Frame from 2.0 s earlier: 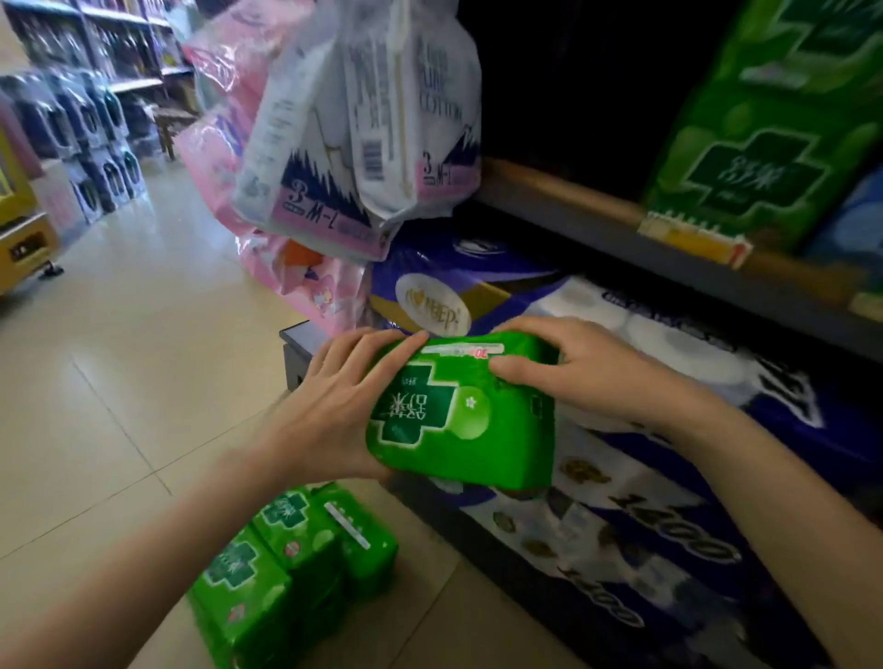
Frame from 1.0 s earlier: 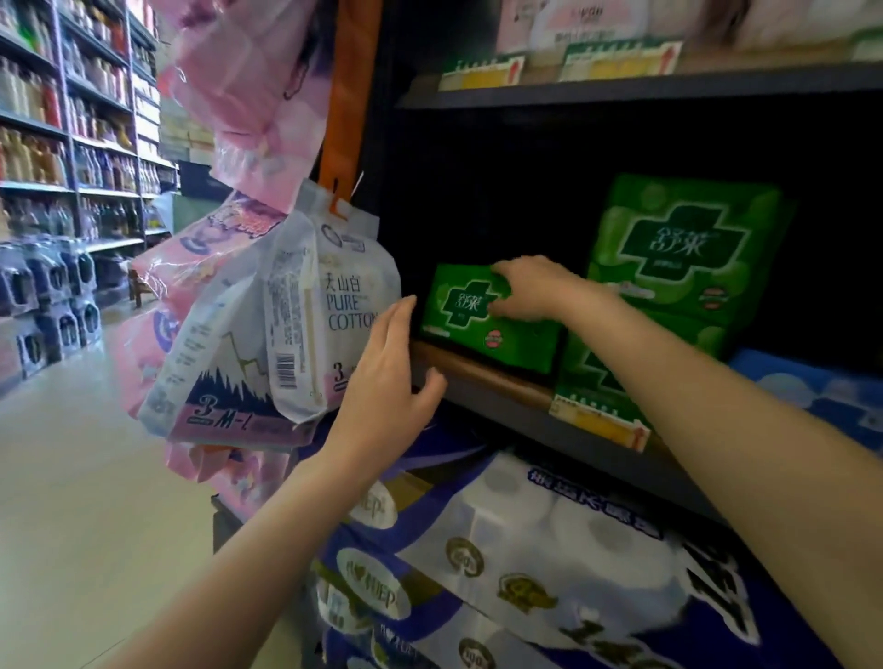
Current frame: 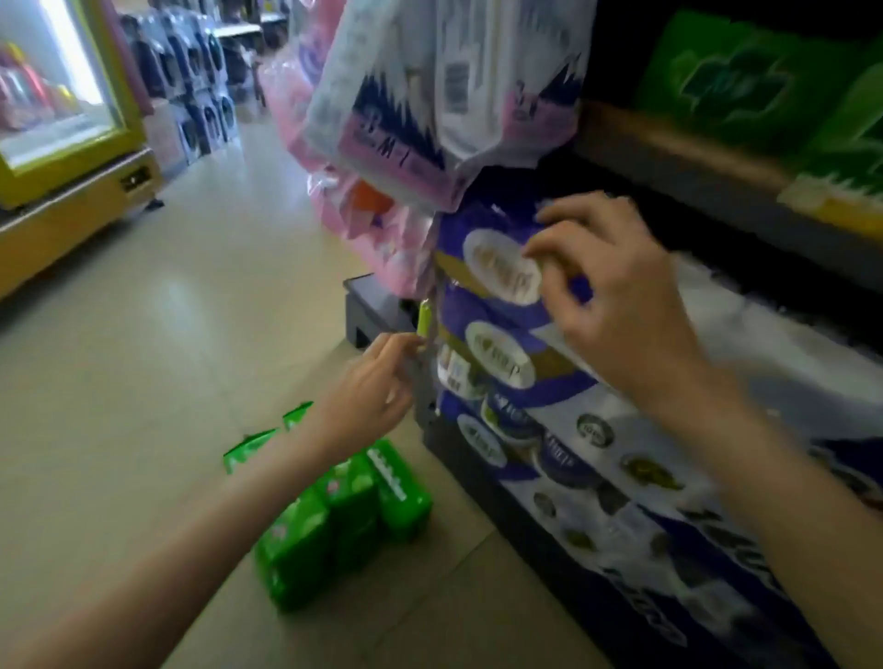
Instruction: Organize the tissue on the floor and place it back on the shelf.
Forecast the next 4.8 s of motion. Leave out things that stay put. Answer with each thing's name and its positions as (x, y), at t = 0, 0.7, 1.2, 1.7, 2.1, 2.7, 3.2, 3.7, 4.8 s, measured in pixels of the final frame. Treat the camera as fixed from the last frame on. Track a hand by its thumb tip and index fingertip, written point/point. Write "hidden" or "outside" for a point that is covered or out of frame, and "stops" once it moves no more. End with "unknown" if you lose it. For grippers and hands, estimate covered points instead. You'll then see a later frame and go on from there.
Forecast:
green tissue pack: (342, 476) (342, 476) (330, 474) (880, 45) outside outside (799, 15) (827, 6) hidden
green tissue pack: (283, 524) (283, 524) (283, 524) (283, 524) hidden hidden hidden hidden (281, 480)
left hand: (412, 387)/(423, 348) (256, 527)/(311, 472) (291, 526)/(330, 454) (611, 169)/(623, 2) (708, 38)/outside (794, 94)/outside (779, 110)/(822, 1) (769, 79)/(814, 3) (223, 567)/(247, 511)
right hand: (544, 260)/(531, 253) (323, 481)/(357, 438) (374, 452)/(392, 420) outside outside outside outside outside (277, 541)/(313, 474)

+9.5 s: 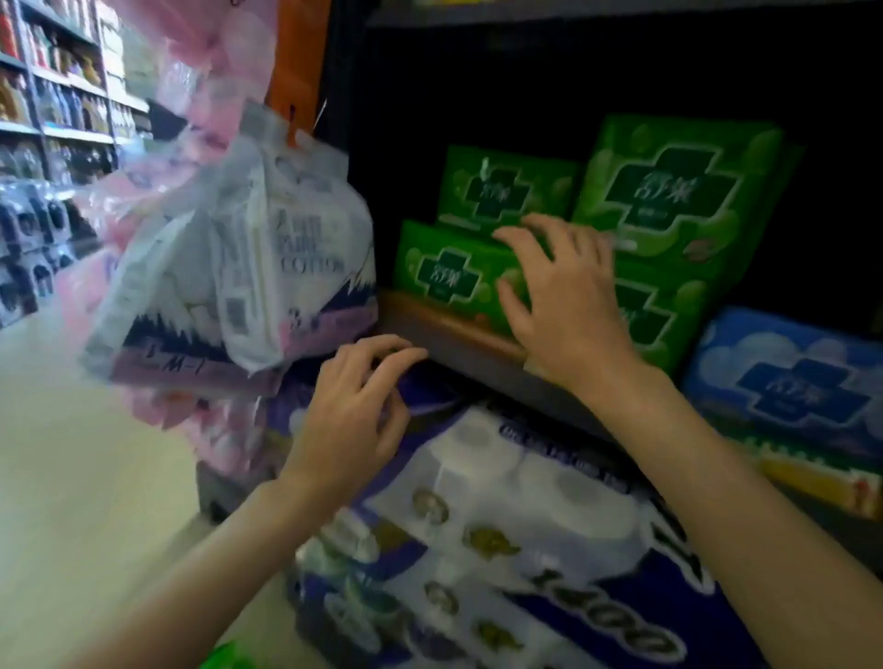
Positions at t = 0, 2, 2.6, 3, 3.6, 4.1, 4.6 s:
green tissue pack: hidden (548, 278) (577, 188) outside (505, 132) (498, 158) hidden
green tissue pack: hidden (295, 488) (460, 245) (459, 249) (444, 264) (449, 250) (499, 139)
left hand: (402, 382)/(421, 342) (297, 496)/(416, 313) (475, 272)/(535, 161) (469, 300)/(527, 163) (460, 307)/(517, 187) (468, 286)/(520, 166) (522, 163)/(580, 83)
right hand: (500, 273)/(501, 228) (547, 204)/(560, 157) (554, 275)/(675, 176) outside (539, 149)/(515, 112) (553, 146)/(551, 119) (647, 185)/(650, 158)

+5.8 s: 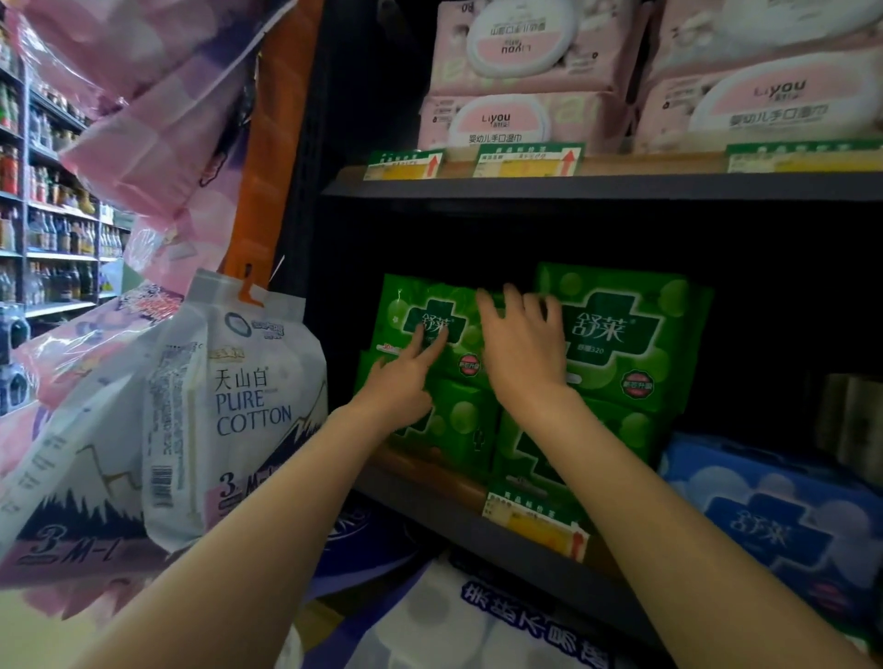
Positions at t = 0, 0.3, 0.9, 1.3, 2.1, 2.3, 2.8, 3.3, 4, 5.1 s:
left hand: (420, 393)/(446, 322) (438, 415)/(473, 354) (475, 403)/(480, 342) (477, 436)/(464, 346) (412, 437)/(468, 376) (418, 421)/(471, 363) (450, 416)/(481, 337) (457, 424)/(485, 351) (567, 448)/(622, 368) (843, 551)/(861, 450)
right hand: (491, 336)/(484, 279) (551, 389)/(567, 303) (582, 417)/(581, 319) (579, 419)/(577, 324) (569, 420)/(569, 329) (569, 420)/(583, 325) (548, 438)/(537, 327) (574, 435)/(527, 352) (818, 506)/(736, 432) outside

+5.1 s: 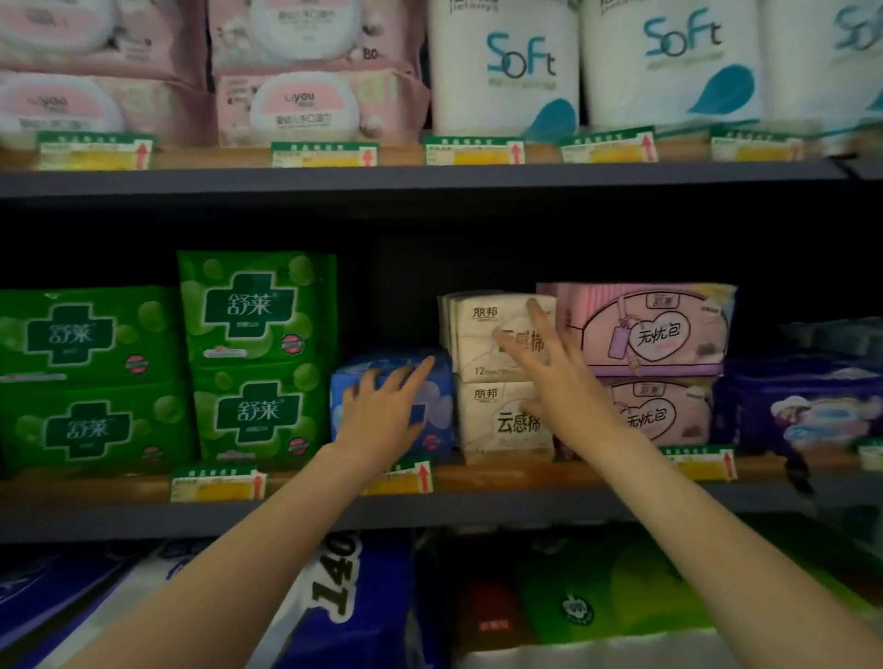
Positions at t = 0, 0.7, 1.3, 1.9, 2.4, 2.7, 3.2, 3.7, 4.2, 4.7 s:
purple sanitary pad pack: (807, 411) (807, 411) (807, 411) (807, 411) (807, 411) (807, 411) (789, 415) (799, 412) (800, 412) outside
pink pad pack with handbag print: (646, 328) (646, 328) (632, 328) (622, 328) stops
left hand: (426, 413)/(428, 347) (464, 379)/(437, 357) (575, 395)/(597, 323) (559, 388)/(584, 336) (601, 400)/(620, 344) (741, 402)/(743, 356) (747, 372)/(742, 370) (788, 407)/(761, 376) (845, 408)/(810, 381) (813, 330)/(749, 281)
right hand: (526, 399)/(498, 321) (498, 397)/(495, 325) (690, 349)/(719, 285) (672, 342)/(696, 280) (754, 357)/(742, 304) outside (850, 397)/(804, 368) (877, 378)/(823, 356) outside (881, 381)/(850, 303)

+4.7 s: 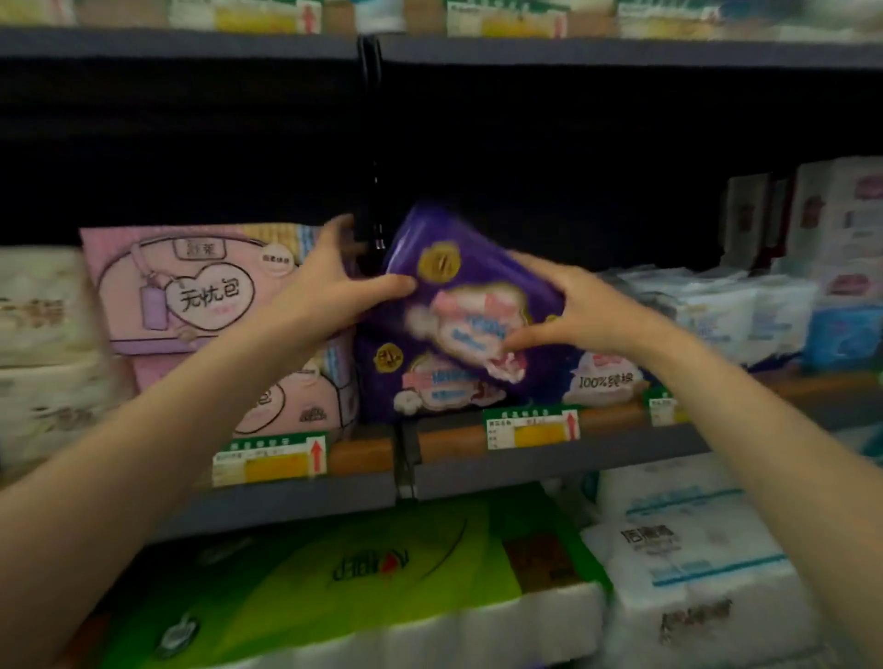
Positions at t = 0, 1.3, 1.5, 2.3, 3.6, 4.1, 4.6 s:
purple sanitary pad pack: (472, 310) (440, 377) (461, 376) stops
pink pad pack with handbag print: (204, 290) (204, 290) (204, 290) (248, 290) (234, 290) (239, 286) (239, 286)
left hand: (413, 283)/(370, 223) (346, 422)/(371, 353) (216, 374)/(206, 295) (190, 394)/(147, 306) (127, 363)/(102, 295) (497, 371)/(506, 320) (498, 374)/(501, 324)
right hand: (495, 343)/(485, 249) (458, 401)/(432, 317) (319, 356)/(325, 249) (302, 332)/(296, 233) (316, 340)/(285, 266) (606, 329)/(581, 333) (607, 361)/(572, 335)

